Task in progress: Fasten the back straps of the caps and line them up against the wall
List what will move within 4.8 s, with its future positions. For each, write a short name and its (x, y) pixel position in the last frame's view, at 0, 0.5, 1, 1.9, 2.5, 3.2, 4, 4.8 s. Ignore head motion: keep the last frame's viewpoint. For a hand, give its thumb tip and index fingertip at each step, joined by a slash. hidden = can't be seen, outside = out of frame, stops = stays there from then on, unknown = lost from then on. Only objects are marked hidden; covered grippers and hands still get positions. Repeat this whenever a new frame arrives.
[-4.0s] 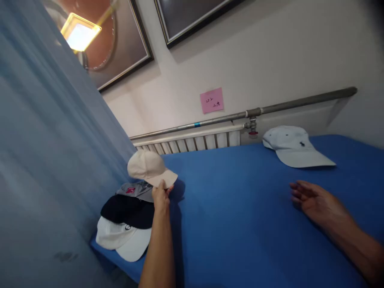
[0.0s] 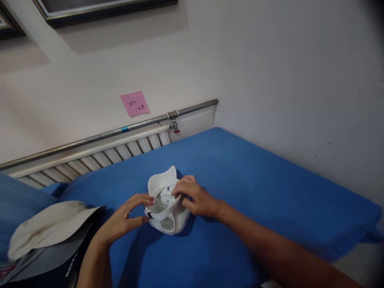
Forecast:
white cap with small dark logo and brass buckle: (167, 203) (180, 195) (177, 193) (175, 194) (175, 198) (176, 197) (180, 193) (66, 190)
left hand: (150, 215)/(154, 204) (174, 197)/(175, 196) (176, 200)/(177, 196) (174, 210)/(179, 194) (176, 205)/(178, 197) (170, 203)/(172, 197) (153, 195)/(159, 189) (73, 193)/(75, 192)
right hand: (187, 199)/(176, 197) (197, 177)/(190, 175) (180, 195)/(176, 193) (178, 203)/(170, 205) (185, 192)/(177, 189) (181, 199)/(177, 200) (202, 168)/(202, 167) (211, 158)/(209, 161)

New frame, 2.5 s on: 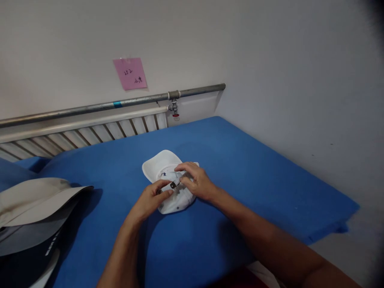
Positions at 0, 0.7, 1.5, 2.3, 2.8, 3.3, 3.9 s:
white cap with small dark logo and brass buckle: (172, 183) (174, 183) (177, 179) (44, 166) (51, 177) (54, 175) (54, 175)
left hand: (173, 191)/(175, 183) (167, 189)/(169, 182) (147, 178)/(153, 173) (52, 170)/(55, 169) (56, 181)/(61, 181) (143, 169)/(144, 169) (160, 167)/(159, 167)
right hand: (183, 178)/(175, 175) (178, 185)/(174, 186) (204, 155)/(204, 154) (214, 146)/(212, 149) unknown

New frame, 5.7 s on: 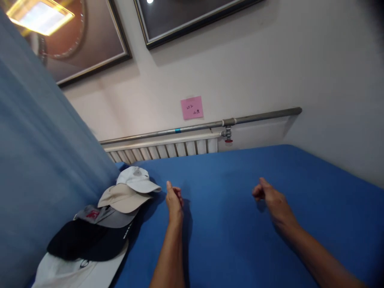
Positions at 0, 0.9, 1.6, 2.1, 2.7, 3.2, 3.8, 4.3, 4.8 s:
white cap with small dark logo and brass buckle: (137, 180) (148, 176) (151, 175) (152, 171) (230, 198) (219, 199) (211, 210) (212, 213) (207, 213)
right hand: (258, 179)/(252, 194) (228, 201)/(232, 209) (227, 202)/(229, 210) (224, 196)/(225, 203) (270, 185)/(263, 185) (247, 201)/(244, 196) (253, 206)/(245, 199) (250, 237)/(228, 228) (233, 234)/(226, 230)

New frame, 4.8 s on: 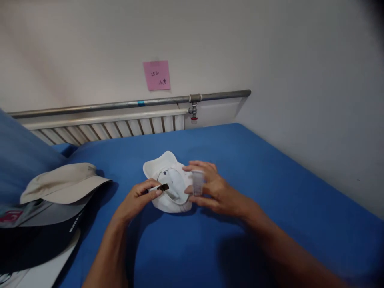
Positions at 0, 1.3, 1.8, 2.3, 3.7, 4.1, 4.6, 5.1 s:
white cap with small dark logo and brass buckle: (169, 184) (172, 194) (173, 194) (173, 195) stops
left hand: (162, 190)/(165, 192) (163, 193)/(163, 190) (164, 191)/(163, 191) (166, 192)/(165, 193) (169, 192)/(169, 191) (169, 193)/(167, 193) (167, 200)/(169, 193) (171, 201)/(170, 195)
right hand: (191, 198)/(186, 195) (178, 192)/(176, 197) (178, 195)/(176, 197) (177, 197)/(175, 198) (172, 198)/(174, 202) (175, 202)/(173, 197) (180, 204)/(178, 192) (179, 203)/(178, 195)

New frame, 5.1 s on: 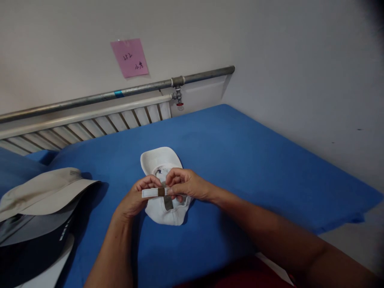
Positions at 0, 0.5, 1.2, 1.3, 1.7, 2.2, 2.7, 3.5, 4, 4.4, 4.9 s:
left hand: (161, 192)/(160, 186) (162, 191)/(159, 186) (153, 178)/(160, 184) (152, 180)/(158, 187) (162, 194)/(155, 193) (157, 196)/(150, 197) (157, 195)/(149, 197) (163, 191)/(158, 192) (163, 196)/(162, 195) (165, 203)/(172, 196) (158, 185)/(162, 178)
right hand: (168, 192)/(168, 185) (170, 192)/(169, 186) (168, 192)/(167, 187) (168, 191)/(168, 187) (168, 195)/(167, 194) (163, 197)/(168, 197) (163, 197)/(169, 198) (165, 195)/(162, 189) (172, 193)/(166, 193) (170, 195)/(169, 195) (170, 189)/(172, 193)

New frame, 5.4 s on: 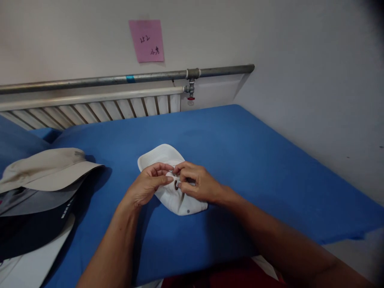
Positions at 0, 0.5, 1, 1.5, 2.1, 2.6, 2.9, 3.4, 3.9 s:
white cap with small dark logo and brass buckle: (173, 182) (171, 181) (172, 182) (173, 183) (174, 182) (178, 181) (177, 182) (178, 186) (175, 189)
left hand: (175, 178)/(173, 169) (175, 179)/(172, 170) (175, 177)/(171, 170) (173, 178)/(169, 171) (172, 177)/(170, 173) (176, 185)/(178, 184) (178, 188)/(174, 194) (173, 193)/(170, 195) (168, 209)/(169, 212)
right hand: (181, 183)/(185, 188) (178, 183)/(180, 190) (178, 182)/(179, 186) (179, 185)/(173, 177) (177, 184)/(177, 184) (183, 181)/(184, 182) (182, 187)/(184, 189) (192, 186)/(184, 178) (193, 188)/(189, 183)

